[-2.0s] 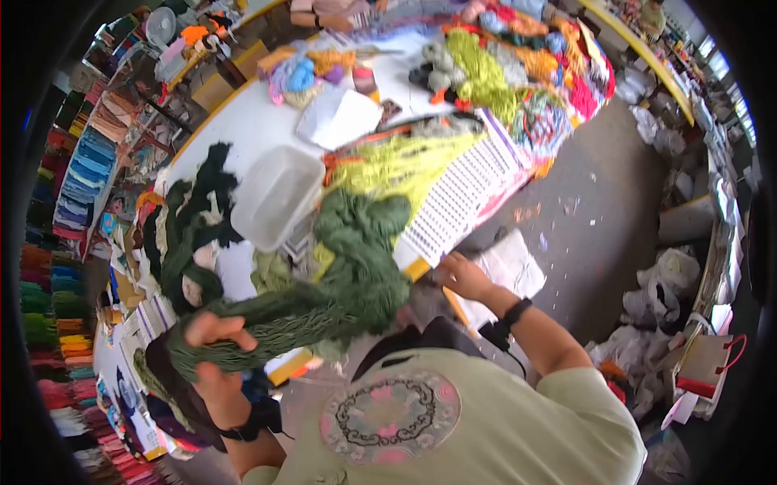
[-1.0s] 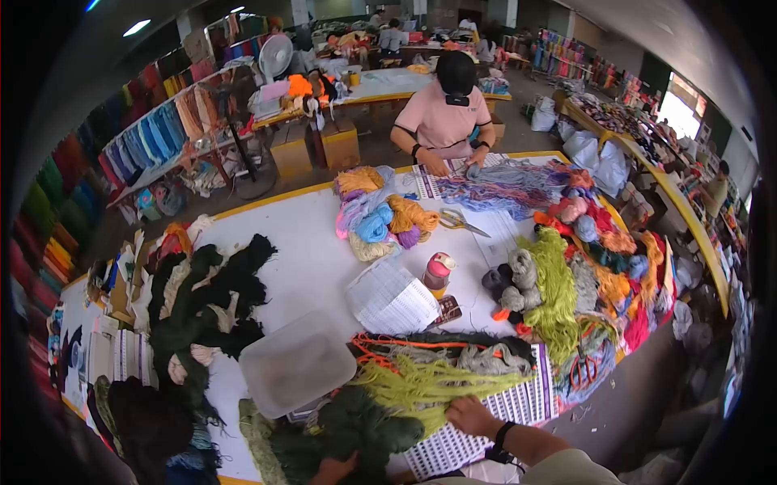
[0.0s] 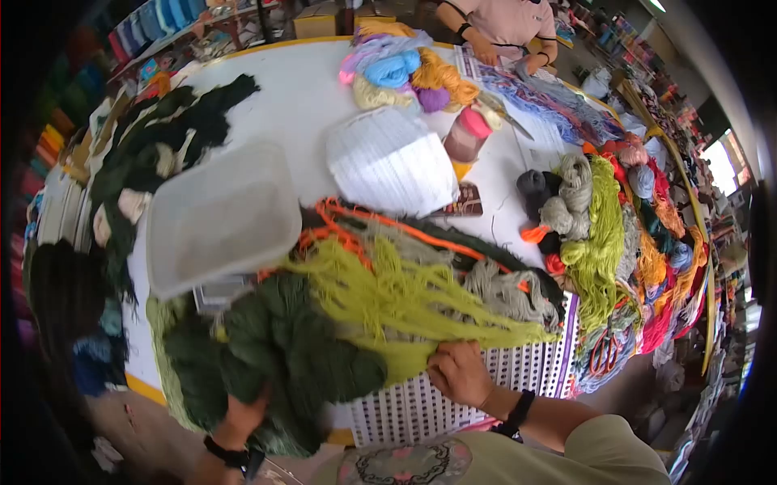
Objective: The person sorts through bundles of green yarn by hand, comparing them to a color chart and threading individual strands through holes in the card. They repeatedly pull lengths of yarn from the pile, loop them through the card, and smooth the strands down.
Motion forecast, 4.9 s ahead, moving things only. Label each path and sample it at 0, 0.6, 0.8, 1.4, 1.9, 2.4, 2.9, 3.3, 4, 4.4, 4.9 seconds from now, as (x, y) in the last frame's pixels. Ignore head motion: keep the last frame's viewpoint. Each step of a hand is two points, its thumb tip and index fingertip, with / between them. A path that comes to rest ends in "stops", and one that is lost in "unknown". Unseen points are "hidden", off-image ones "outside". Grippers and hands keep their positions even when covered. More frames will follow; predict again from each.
dark green yarn skein: (225, 376) (252, 467) (279, 415) (171, 389) (179, 425) outside outside (299, 444) (292, 430) stops
large dark green yarn bundle: (297, 346) (297, 346) (262, 355) (206, 365) (217, 385) stops
left hand: (267, 386)/(261, 365) (304, 455)/(295, 441) (318, 409)/(287, 395) (190, 384)/(182, 389) (190, 415)/(175, 399) unknown
right hand: (434, 371)/(434, 362) (437, 385)/(440, 381) (435, 386)/(439, 382) (432, 382)/(433, 377) (440, 386)/(437, 381) (362, 361)/(354, 331) (357, 436)/(349, 417) (456, 415)/(458, 405) (455, 412)/(451, 405) (453, 407)/(449, 397) (451, 406)/(448, 395)

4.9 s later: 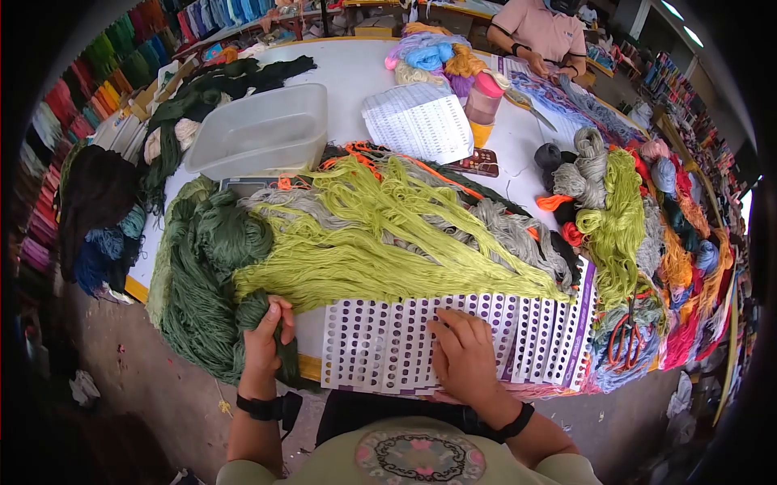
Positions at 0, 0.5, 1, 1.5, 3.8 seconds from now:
dark green yarn skein: (254, 315) (252, 314) (190, 303) (180, 278) hidden
left hand: (275, 303)/(286, 307) (275, 304)/(284, 307) (205, 283)/(204, 270) (199, 265)/(192, 251) unknown

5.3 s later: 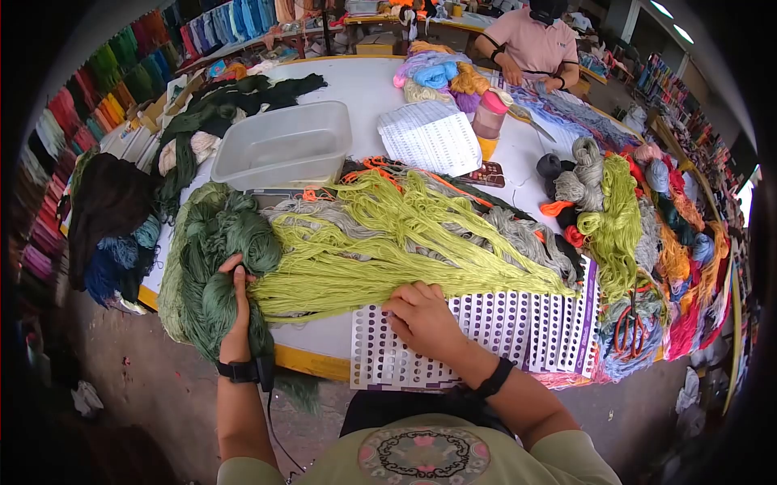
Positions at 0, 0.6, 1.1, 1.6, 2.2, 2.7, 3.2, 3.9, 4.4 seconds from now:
dark green yarn skein: (221, 301) (208, 316) (304, 394) (372, 372) (371, 357) (365, 354) (369, 361) (367, 363) (372, 372)
left hand: (241, 268)/(243, 260) (226, 282)/(228, 273) (291, 361)/(338, 319) (406, 340)/(428, 315) (389, 322)/(419, 305) (395, 324)/(414, 314) (409, 335)/(419, 316) (399, 339)/(415, 330) (388, 337)/(420, 329)
right hand: (394, 320)/(390, 311) (397, 320)/(393, 314) (371, 357)/(371, 342) (421, 351)/(418, 347) (442, 323)/(431, 326) (436, 334)/(430, 337) (423, 339)/(416, 339) (429, 348)/(415, 344) (443, 333)/(424, 334)

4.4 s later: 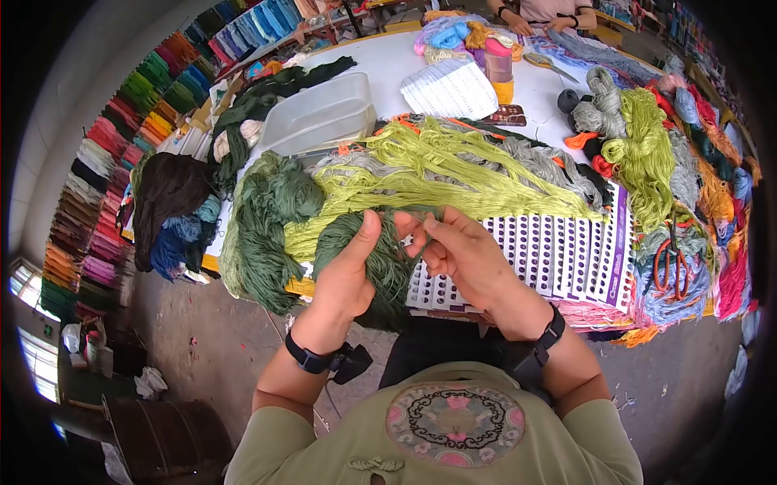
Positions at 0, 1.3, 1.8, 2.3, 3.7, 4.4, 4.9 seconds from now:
dark green yarn skein: (362, 252) (332, 272) (289, 321) (320, 262) (324, 253) (332, 251) (332, 250)
white perforated thread card: (421, 281) (421, 281) (421, 281) (421, 281) (402, 280) stops
thin length of dark green yarn: (425, 218) (391, 261) (492, 292) (522, 251) (370, 244) (359, 256) (358, 248)
left hand: (371, 216)/(407, 217) (364, 249)/(379, 246) (198, 294)/(197, 289) (360, 249)/(365, 250) (351, 240)/(358, 256) (355, 235)/(367, 235) (351, 229)/(363, 223)
right hand: (429, 221)/(415, 226) (411, 271)/(406, 278) (680, 213)/(676, 216) (412, 231)/(413, 232) (393, 238)/(397, 235) (382, 245)/(399, 237) (382, 249)/(397, 238)

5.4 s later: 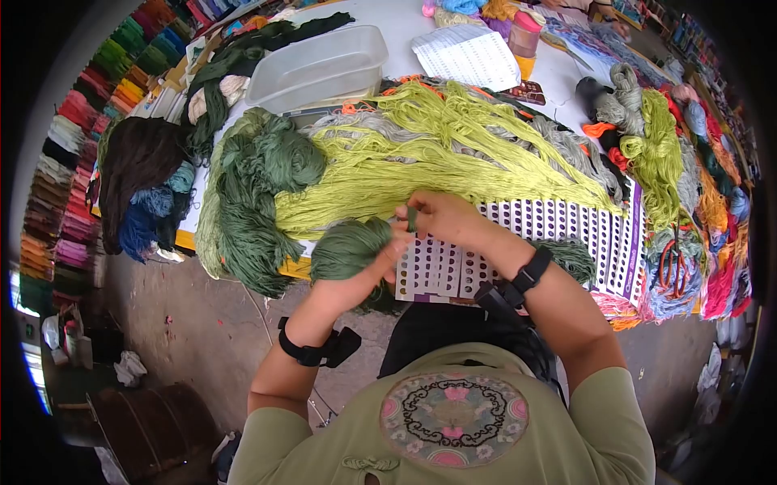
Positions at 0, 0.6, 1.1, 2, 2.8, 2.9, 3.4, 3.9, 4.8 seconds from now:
dark green yarn skein: (352, 249) (365, 233) (363, 228) (229, 234) (376, 238) (376, 240) (380, 249) stops
white perforated thread card: (414, 261) (417, 259) (415, 260) (410, 262) (436, 280) stops
thin length of dark green yarn: (412, 219) (416, 217) (412, 214) (343, 223) hidden hidden hidden hidden hidden
thin length of dark green yarn: hidden hidden hidden hidden hidden hidden (426, 219) (437, 211) (443, 210)
left hand: (397, 239)/(407, 234) (410, 220)/(415, 229) (399, 222)/(400, 225) (229, 193)/(242, 204) (412, 205)/(431, 199) (418, 209)/(434, 208) (377, 203)/(431, 191) (375, 201)/(422, 201) (374, 205)/(425, 199)
right hand: (401, 219)/(413, 218) (403, 206)/(409, 203) (411, 226)/(413, 212) (415, 237)/(422, 220) (443, 233)/(433, 230) (444, 234)/(434, 231) (439, 223)/(435, 222) (442, 217)/(430, 218) (436, 219)/(423, 213)

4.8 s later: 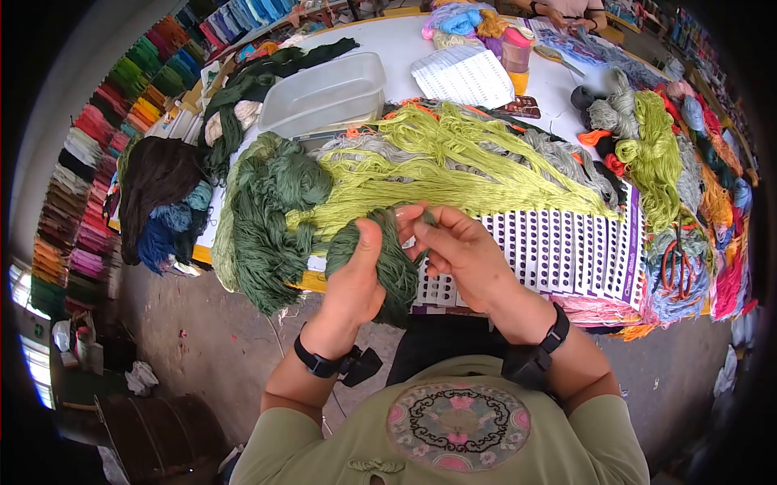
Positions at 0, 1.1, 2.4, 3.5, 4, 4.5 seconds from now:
dark green yarn skein: (370, 252) (369, 250) (356, 277) (354, 239) (366, 238) (373, 234)
white perforated thread card: (429, 285) (429, 285) (429, 285) (412, 273) stops
thin length of dark green yarn: (427, 219) (419, 220) (421, 251) (498, 277) (486, 290) (484, 273)
left hand: (363, 216)/(412, 211) (385, 221)/(411, 219) (394, 252)/(402, 237) (400, 223)/(405, 234) (412, 227)/(412, 238) (414, 226)/(413, 241)
right hand: (420, 228)/(411, 223) (423, 228)/(415, 229) (432, 271)/(425, 278) (430, 222)/(434, 233) (419, 218)/(423, 219) (421, 218)/(422, 216)

